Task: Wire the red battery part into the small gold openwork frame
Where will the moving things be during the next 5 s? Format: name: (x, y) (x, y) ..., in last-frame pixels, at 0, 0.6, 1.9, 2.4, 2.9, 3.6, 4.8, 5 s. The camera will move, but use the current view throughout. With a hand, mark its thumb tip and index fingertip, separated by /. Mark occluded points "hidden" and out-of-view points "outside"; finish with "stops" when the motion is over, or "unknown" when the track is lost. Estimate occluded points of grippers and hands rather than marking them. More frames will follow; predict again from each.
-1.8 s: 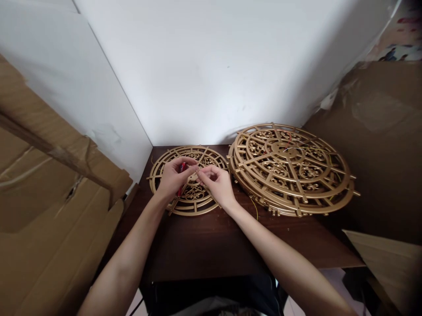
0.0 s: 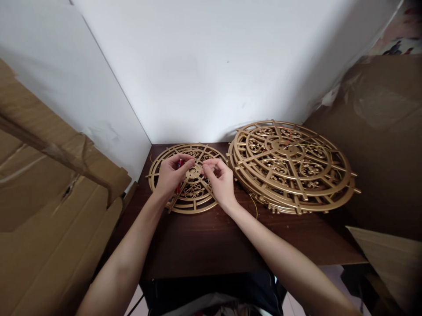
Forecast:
left hand: (195, 161)/(194, 162) (191, 156)/(194, 160) (190, 157)/(187, 159) (191, 158)/(192, 159) (193, 161)/(193, 164) (196, 162)/(196, 170) (198, 164)/(196, 166) (198, 164)/(196, 165)

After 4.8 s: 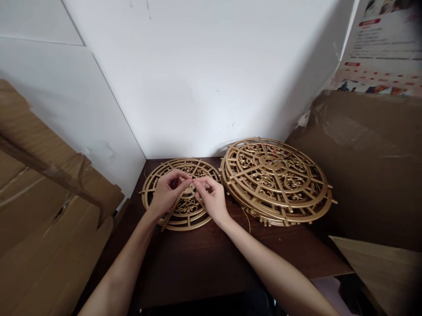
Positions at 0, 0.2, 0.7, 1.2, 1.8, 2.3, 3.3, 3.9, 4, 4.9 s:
red cylindrical battery part: hidden hidden (172, 181) (176, 183) (177, 185) (179, 187) hidden hidden hidden hidden

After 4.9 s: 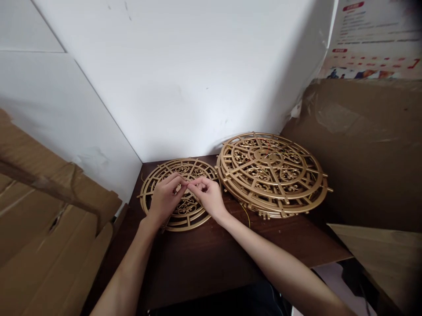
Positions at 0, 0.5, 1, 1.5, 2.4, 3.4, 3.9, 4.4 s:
left hand: (187, 185)/(186, 189) (185, 186)/(183, 191) (187, 183)/(183, 185) (189, 183)/(191, 185) (193, 191)/(194, 181) (193, 188)/(191, 189) (190, 184)/(190, 185) (186, 181)/(185, 183)
right hand: (188, 185)/(189, 188) (187, 187)/(189, 190) (191, 182)/(193, 186) (190, 183)/(192, 186) (194, 180)/(195, 183) stops

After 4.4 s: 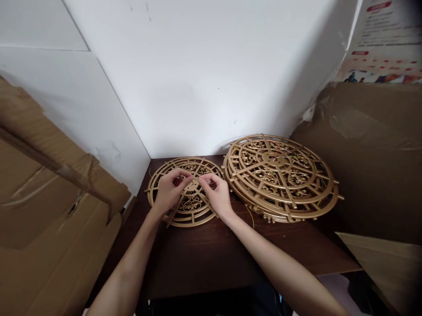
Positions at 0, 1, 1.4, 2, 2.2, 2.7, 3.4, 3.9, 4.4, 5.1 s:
red cylindrical battery part: (178, 181) (179, 182) (178, 182) (181, 183) (183, 185) (183, 185) (179, 182) (178, 184) (173, 187) (165, 193)
left hand: (193, 178)/(191, 180) (195, 178)/(194, 179) (194, 177)/(193, 177) (195, 179)/(198, 176) (195, 181)/(200, 178) (198, 181)/(199, 181) (195, 177)/(193, 180) (194, 178)/(193, 180) unknown
right hand: (199, 180)/(198, 181) (198, 180)/(198, 181) (196, 181)/(197, 182) (198, 180)/(198, 181) (198, 180)/(198, 181) (198, 179)/(199, 180) (198, 180)/(197, 180) (204, 177)/(202, 178) (203, 180)/(202, 179) (211, 175)/(210, 176)

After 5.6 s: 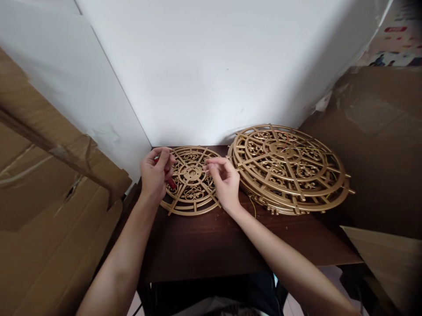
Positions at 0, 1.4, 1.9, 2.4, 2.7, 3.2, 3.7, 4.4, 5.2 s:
red cylindrical battery part: (170, 181) (182, 170) (184, 173) (180, 168) (182, 170) (187, 173) (185, 170) (187, 170) (191, 171)
left hand: (172, 149)/(171, 154) (198, 165)/(199, 167) (202, 169)/(202, 168) (197, 164)/(195, 164) (201, 168)/(198, 168) (207, 173)/(203, 174) (187, 162)/(182, 155) (202, 169)/(201, 161) (205, 173)/(205, 165)
right hand: (211, 165)/(209, 164) (200, 172)/(198, 169) (206, 168)/(203, 165) (209, 167)/(202, 164) (208, 167)/(205, 164) (204, 169)/(204, 166) (205, 167)/(204, 165) (203, 166)/(202, 166) (204, 168)/(203, 169)

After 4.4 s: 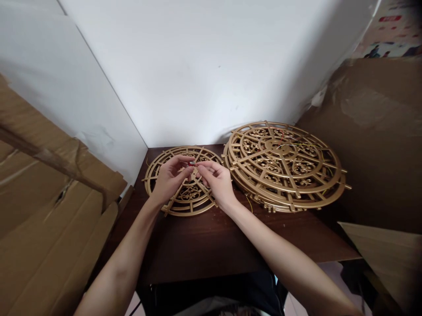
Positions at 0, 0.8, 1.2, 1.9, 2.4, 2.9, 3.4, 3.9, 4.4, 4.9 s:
red cylindrical battery part: (181, 170) (185, 172) (185, 172) (184, 183) (172, 177) (165, 174) (167, 174) (170, 175) (172, 177) (177, 178)
left hand: (196, 169)/(195, 161) (199, 173)/(199, 165) (199, 173)/(199, 165) (198, 173)/(195, 168) (175, 156)/(170, 154) (164, 153)/(160, 153) (166, 154)/(161, 155) (171, 156)/(166, 156) (173, 157)/(167, 158) (178, 159)/(173, 160)
right hand: (197, 166)/(197, 166) (198, 168)/(197, 169) (198, 169)/(197, 170) (204, 164)/(199, 162) (208, 166)/(195, 172) (191, 185)/(179, 184) (194, 177)/(186, 173) (187, 181)/(186, 174) (180, 193)/(180, 193) (180, 196)/(179, 190)

